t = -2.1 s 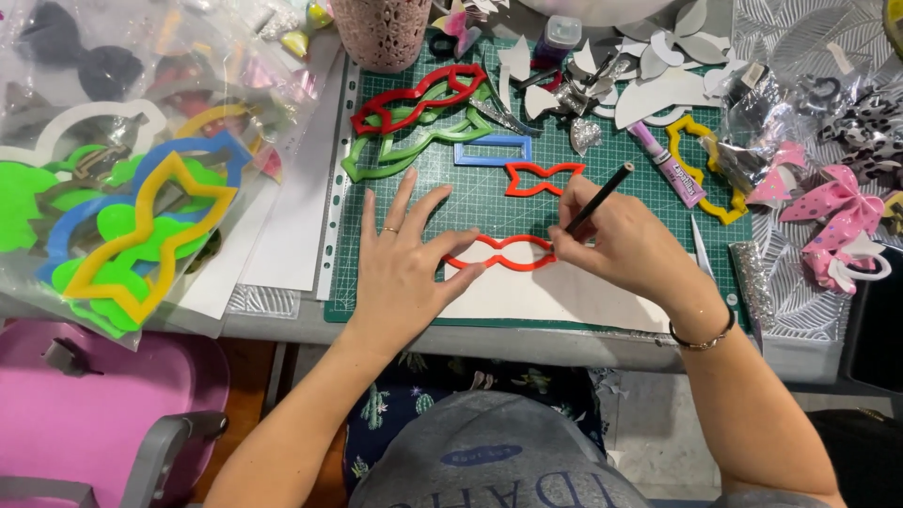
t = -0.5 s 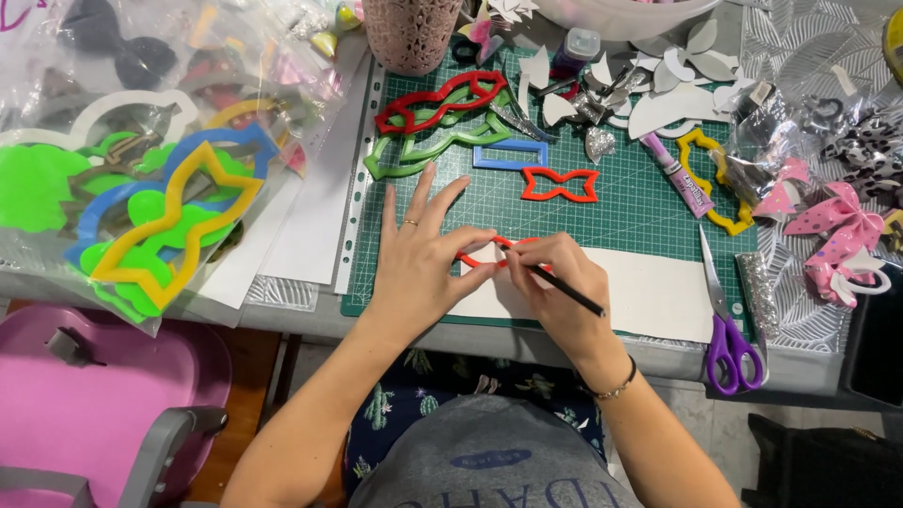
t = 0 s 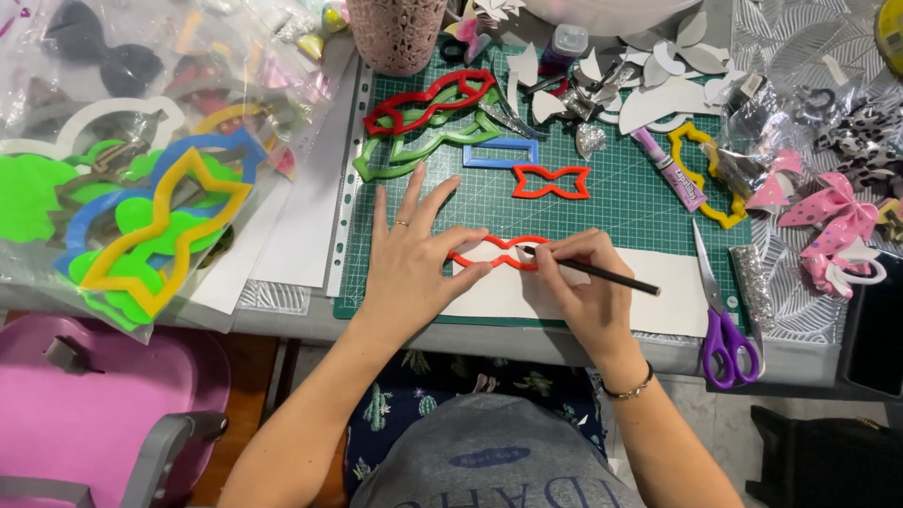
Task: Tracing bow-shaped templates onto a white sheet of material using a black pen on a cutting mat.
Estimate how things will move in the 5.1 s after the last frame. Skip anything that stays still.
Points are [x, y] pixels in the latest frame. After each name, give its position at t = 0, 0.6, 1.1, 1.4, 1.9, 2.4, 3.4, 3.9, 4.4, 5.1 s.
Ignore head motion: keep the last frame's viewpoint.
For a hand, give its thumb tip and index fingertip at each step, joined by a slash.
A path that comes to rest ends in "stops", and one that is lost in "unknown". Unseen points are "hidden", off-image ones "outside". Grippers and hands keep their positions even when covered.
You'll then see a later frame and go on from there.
red bow template with rounded loops: [504, 253] [505, 254] [506, 253] [506, 253] [504, 257] [454, 305] [502, 274] stops
black pen: [593, 270] [594, 265] [613, 266] [619, 266] [571, 267] [529, 304] [575, 282] stops
left hand: [496, 267]/[484, 236] [497, 266]/[484, 236] [497, 265]/[484, 238] [496, 265]/[484, 238] [492, 281]/[460, 204] [392, 316]/[390, 304] [478, 300]/[466, 264] [488, 286]/[473, 247] [491, 292]/[471, 258] [488, 290]/[470, 259]
right hand: [540, 250]/[556, 259] [541, 250]/[564, 256] [560, 245]/[580, 255] [574, 250]/[593, 260] [527, 270]/[534, 236] [477, 315]/[485, 288] [524, 287]/[533, 258] stops

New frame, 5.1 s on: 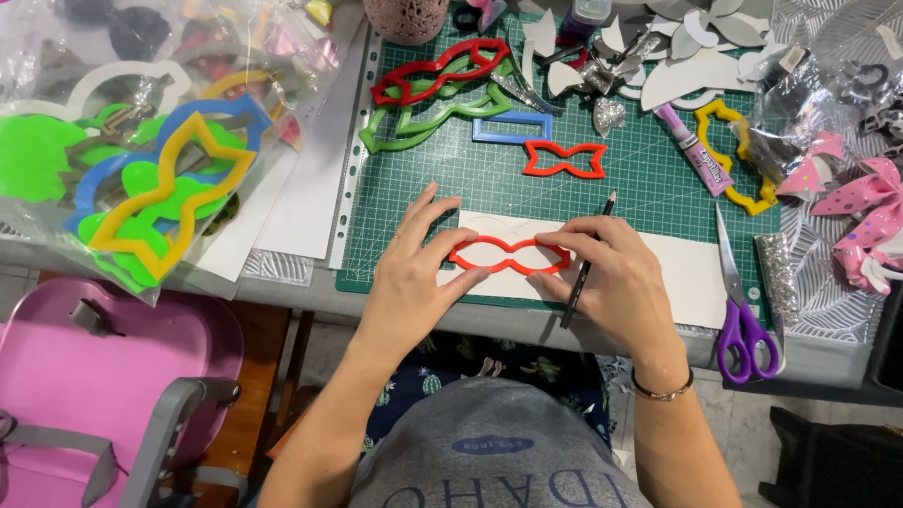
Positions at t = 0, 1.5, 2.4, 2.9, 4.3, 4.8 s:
red bow template with rounded loops: [509, 255] [490, 258] [492, 258] [507, 257] [518, 258] [502, 256]
black pen: [587, 262] [543, 265] [547, 244] [567, 201] [631, 231] [551, 257]
right hand: [535, 271]/[540, 237] [489, 252]/[516, 256] [491, 256]/[515, 250] [517, 232]/[535, 224] [557, 248]/[581, 235] [495, 251]/[524, 253]

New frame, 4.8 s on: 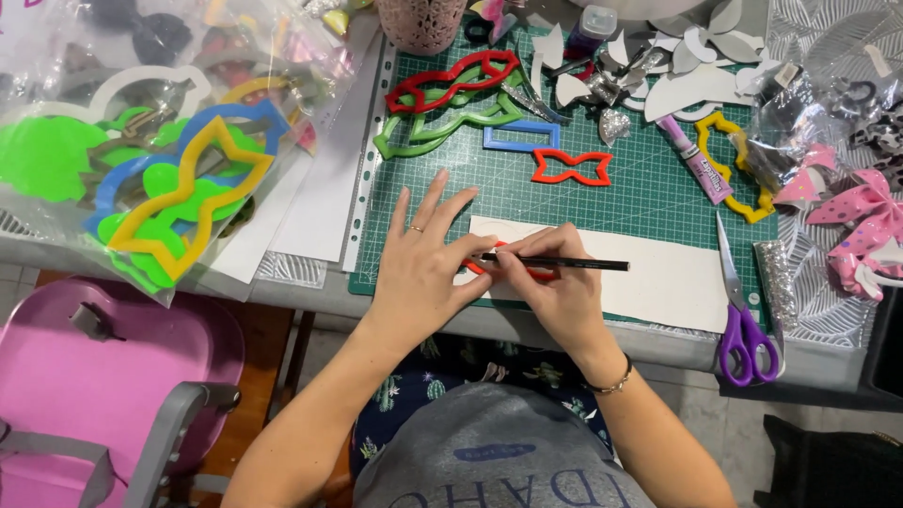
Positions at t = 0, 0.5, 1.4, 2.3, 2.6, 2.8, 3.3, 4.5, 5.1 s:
red bow template with rounded loops: [505, 260] [505, 261] [519, 260] [522, 260] [523, 264] [519, 267] [518, 279] [512, 283] [510, 278]
black pen: [553, 261] [552, 274] [608, 251] [640, 280] [610, 289] [597, 288] [594, 288] [587, 290] [583, 288]
left hand: [493, 269]/[492, 244] [495, 269]/[493, 243] [506, 274]/[493, 245] [507, 273]/[495, 245] [506, 281]/[495, 249] [501, 289]/[493, 256] [498, 296]/[493, 261] [497, 304]/[489, 263] [495, 295]/[484, 258]
right hand: [498, 255]/[527, 256] [497, 258]/[524, 261] [555, 248]/[581, 252] [584, 259]/[605, 267] [568, 272]/[572, 242] [553, 287]/[561, 245] [543, 296]/[562, 264] [535, 298]/[557, 268] [530, 295]/[552, 264]

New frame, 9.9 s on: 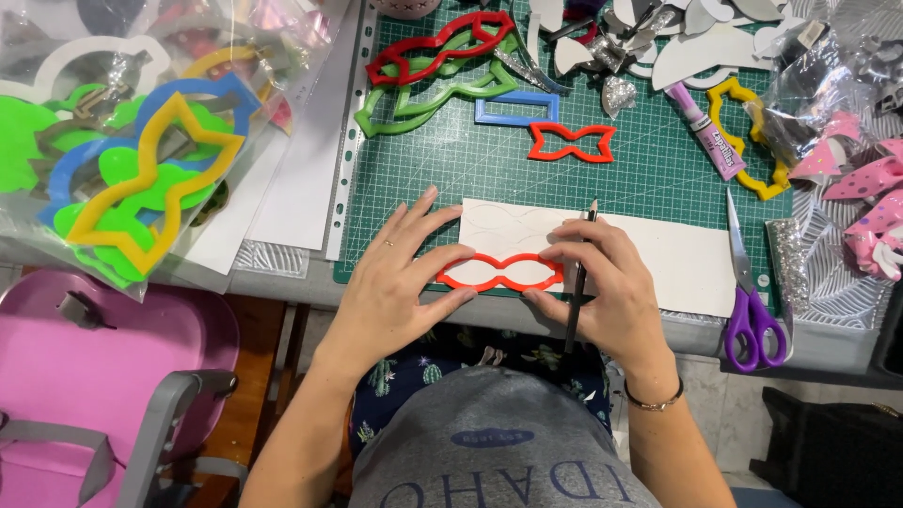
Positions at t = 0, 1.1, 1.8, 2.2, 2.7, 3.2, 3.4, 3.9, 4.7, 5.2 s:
red bow template with rounded loops: [501, 272] [500, 275] [493, 278] [484, 282] [480, 283] [492, 279] [495, 279] [499, 278] [499, 276] [489, 280]
black pen: [580, 278] [578, 278] [556, 281] [527, 283] [527, 277] [553, 231] [558, 227] [576, 226] [600, 253] [534, 278]
right hand: [524, 289]/[544, 254] [521, 291]/[544, 258] [501, 274]/[530, 271] [477, 278]/[493, 274] [473, 277]/[490, 272] [506, 254]/[528, 251] [509, 250]/[531, 247] [526, 255]/[548, 251] [546, 273]/[571, 264] [484, 276]/[501, 270]

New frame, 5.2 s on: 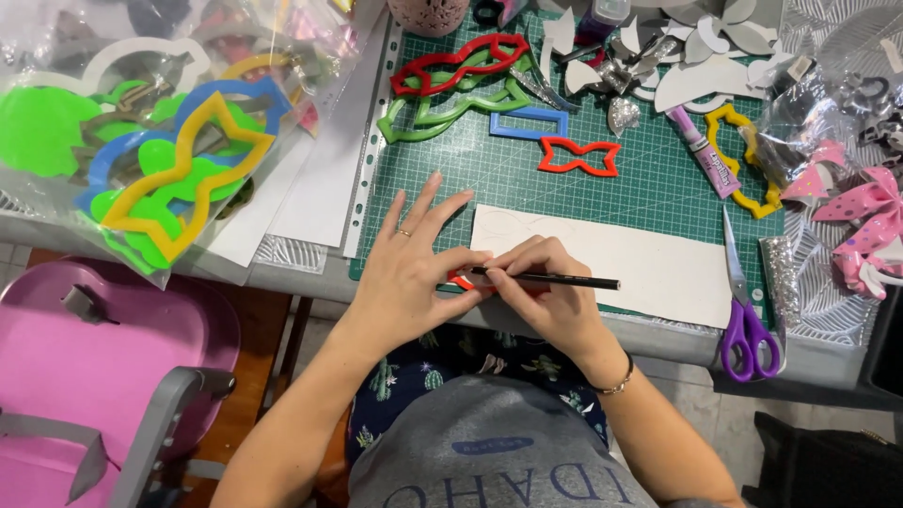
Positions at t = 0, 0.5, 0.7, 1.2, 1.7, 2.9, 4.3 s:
red bow template with rounded loops: [501, 279] [501, 279] [505, 276] [512, 276] [514, 274] [653, 251] [636, 235]
black pen: [545, 278] [546, 285] [554, 316] [596, 279] [624, 294] [710, 276] [705, 258]
left hand: [489, 288]/[485, 261] [489, 288]/[486, 260] [491, 288]/[485, 265] [495, 289]/[486, 263] [495, 288]/[489, 264] [584, 285]/[581, 229] [608, 250]/[596, 214]
right hand: [497, 276]/[513, 270] [495, 279]/[511, 273] [508, 285]/[520, 291] [541, 272]/[557, 273] [573, 276]/[588, 280] [659, 259]/[665, 236] [655, 256]/[664, 224]

